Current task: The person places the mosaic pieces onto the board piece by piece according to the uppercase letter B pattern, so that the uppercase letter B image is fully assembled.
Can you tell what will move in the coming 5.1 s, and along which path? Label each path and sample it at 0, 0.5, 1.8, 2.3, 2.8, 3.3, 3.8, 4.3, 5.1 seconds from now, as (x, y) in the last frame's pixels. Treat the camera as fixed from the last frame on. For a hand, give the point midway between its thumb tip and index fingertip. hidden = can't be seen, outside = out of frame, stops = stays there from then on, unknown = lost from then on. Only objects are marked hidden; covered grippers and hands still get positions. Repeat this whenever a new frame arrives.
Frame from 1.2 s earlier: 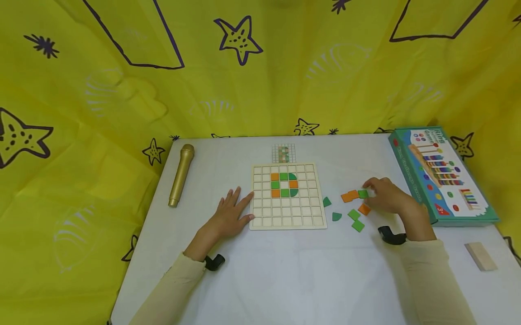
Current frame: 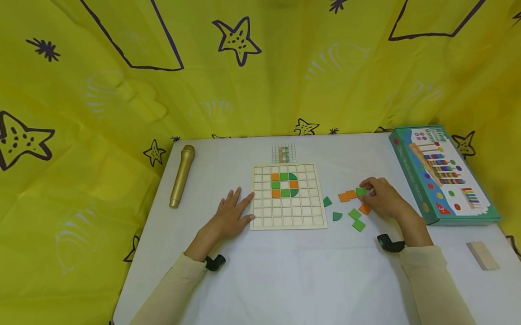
light green square tile: (361, 191) (356, 186) (277, 200) stops
orange square tile: (351, 194) (351, 194) (351, 194) (351, 194) (351, 194) (351, 194) (351, 193) (350, 189) (322, 186)
right hand: (364, 193) (359, 186) (279, 205) (279, 206) (300, 197) (352, 191) (352, 193) (354, 189) (326, 186)

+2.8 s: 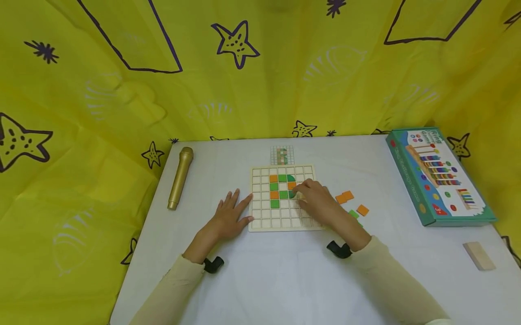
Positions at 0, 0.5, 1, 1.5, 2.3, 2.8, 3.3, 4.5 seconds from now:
orange square tile: (348, 196) (348, 196) (348, 194) (348, 190) (320, 187) (289, 201) (284, 202) (284, 204)
right hand: (299, 199) (350, 193) (350, 195) (351, 191) (324, 188) (292, 204) (287, 207) (338, 210)

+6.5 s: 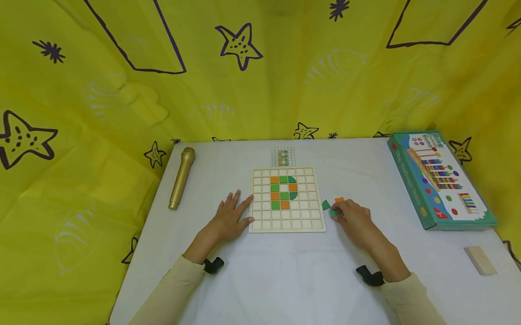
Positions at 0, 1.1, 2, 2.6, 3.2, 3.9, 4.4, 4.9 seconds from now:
dark green quarter-circle tile: (334, 212) (294, 204) stops
orange square tile: (339, 200) (339, 200) (339, 198) (338, 197) (333, 195) (307, 194) (277, 214) (276, 214)
right hand: (336, 214) (296, 206) (326, 200) (343, 198) (337, 196) (310, 194) (281, 217) (279, 219)

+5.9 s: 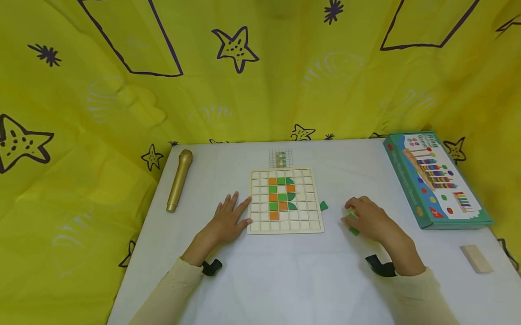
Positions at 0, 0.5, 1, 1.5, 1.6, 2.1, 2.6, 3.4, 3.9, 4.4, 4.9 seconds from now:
light green square tile: (350, 217) (344, 217) (335, 216) (313, 216) (306, 216) (295, 215) stops
light green square tile: (354, 230) (354, 230) (354, 230) (354, 230) (354, 230) (354, 230) (354, 230) (355, 229) (352, 229) (333, 225) (296, 218)
right hand: (347, 216) (350, 220) (338, 218) (317, 218) (311, 217) (299, 219) (297, 219) (351, 228) (358, 231) (338, 227) (301, 221)

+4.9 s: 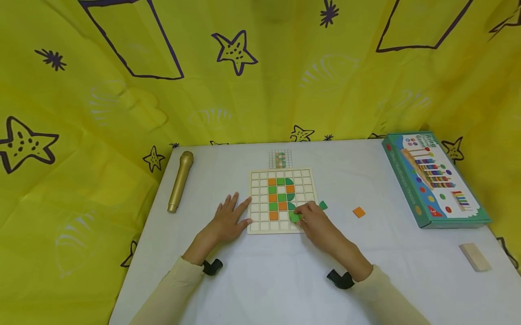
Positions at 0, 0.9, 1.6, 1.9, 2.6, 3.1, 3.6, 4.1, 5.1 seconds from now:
light green square tile: (296, 218) (274, 226) stops
orange square tile: (359, 212) (359, 212) (359, 212) (359, 212) (358, 211) (348, 212) (315, 211) (286, 223) (283, 224)
right hand: (301, 220) (279, 230) (302, 219) (342, 205) (365, 212) (354, 213) (321, 213) (290, 227) (288, 230)

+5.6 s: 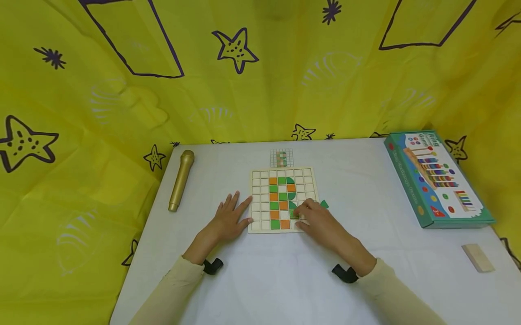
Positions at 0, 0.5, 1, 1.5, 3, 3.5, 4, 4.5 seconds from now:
dark green quarter-circle tile: (324, 204) (324, 205) (328, 206) (332, 206) (306, 217) (295, 223) stops
right hand: (299, 221) (327, 206) (330, 207) (334, 209) (308, 221) (297, 230) (297, 230) (300, 226)

